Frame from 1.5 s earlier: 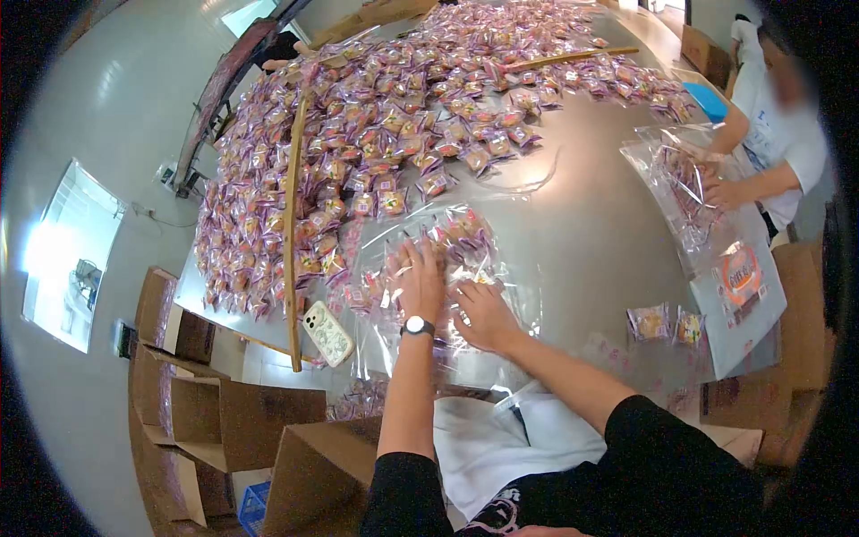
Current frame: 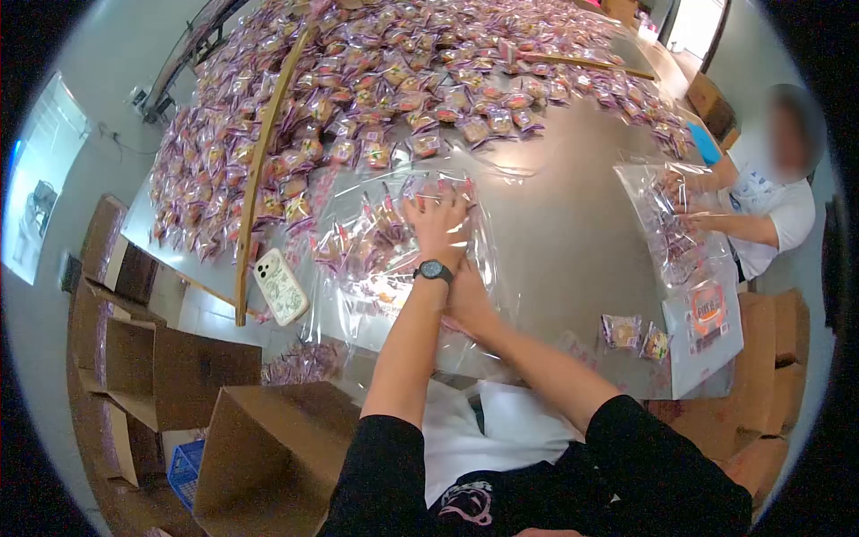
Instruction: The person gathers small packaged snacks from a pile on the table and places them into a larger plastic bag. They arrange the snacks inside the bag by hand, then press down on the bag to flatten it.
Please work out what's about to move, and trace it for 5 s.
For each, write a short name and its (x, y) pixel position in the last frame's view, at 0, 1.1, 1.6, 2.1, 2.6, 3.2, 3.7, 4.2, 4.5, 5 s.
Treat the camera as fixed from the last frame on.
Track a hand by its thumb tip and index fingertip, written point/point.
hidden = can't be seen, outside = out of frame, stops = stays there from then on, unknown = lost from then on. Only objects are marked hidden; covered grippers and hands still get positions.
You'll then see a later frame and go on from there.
large clear plastic bag: (409, 268) (418, 282) (413, 278) (410, 275) (411, 279) (414, 279) (414, 285) (413, 279) (414, 278) (421, 272)
bunch of purple-wrapped snacks: (392, 235) (410, 231) stops
left hand: (461, 211)/(461, 189) (382, 255)/(379, 226) (379, 256)/(369, 228) (374, 250)/(365, 230) (368, 235)/(353, 227) (373, 242)/(366, 220) (415, 335)/(409, 297) (353, 354)/(343, 338) (357, 366)/(350, 343) (367, 376)/(362, 349)
right hand: (424, 299)/(428, 260) (394, 257)/(387, 223) (396, 249)/(390, 220) (394, 244)/(390, 221) (393, 247)/(389, 222) (392, 247)/(389, 220) (387, 249)/(387, 214) (356, 265)/(328, 246) (354, 263)/(327, 252) (356, 266)/(332, 257)

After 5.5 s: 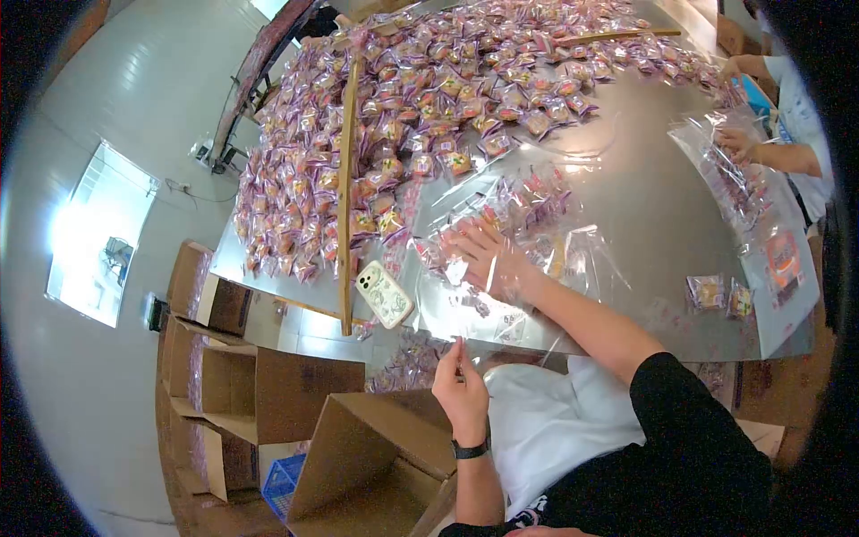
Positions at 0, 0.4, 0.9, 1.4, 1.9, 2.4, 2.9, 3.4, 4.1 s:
left hand: (463, 352)/(456, 338) (461, 353)/(453, 339) (467, 359)/(455, 344) (470, 367)/(456, 345) (476, 368)/(464, 348) (479, 373)/(468, 351) (494, 403)/(485, 396) (548, 411)/(551, 409) (558, 389)/(560, 381)
right hand: (468, 274)/(445, 246) (495, 244)/(488, 210) (494, 232)/(488, 204) (500, 227)/(490, 209) (491, 246)/(480, 221) (487, 238)/(471, 214) (512, 274)/(501, 232) (512, 223)/(511, 194) (524, 215)/(518, 189)

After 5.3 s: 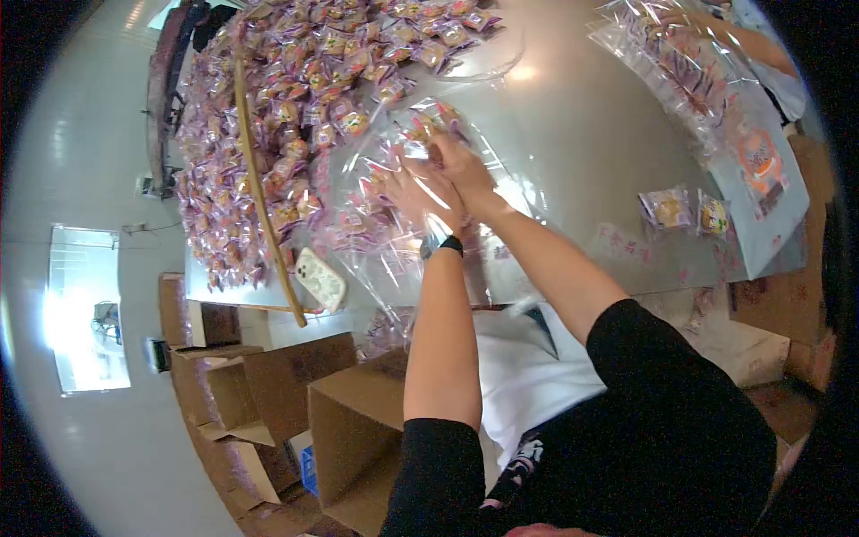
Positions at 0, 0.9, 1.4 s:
left hand: (433, 169)/(410, 151) (470, 187)/(437, 161) (485, 440)/(482, 434)
right hand: (431, 166)/(437, 146) (426, 169)/(417, 142) (444, 155)/(459, 118)

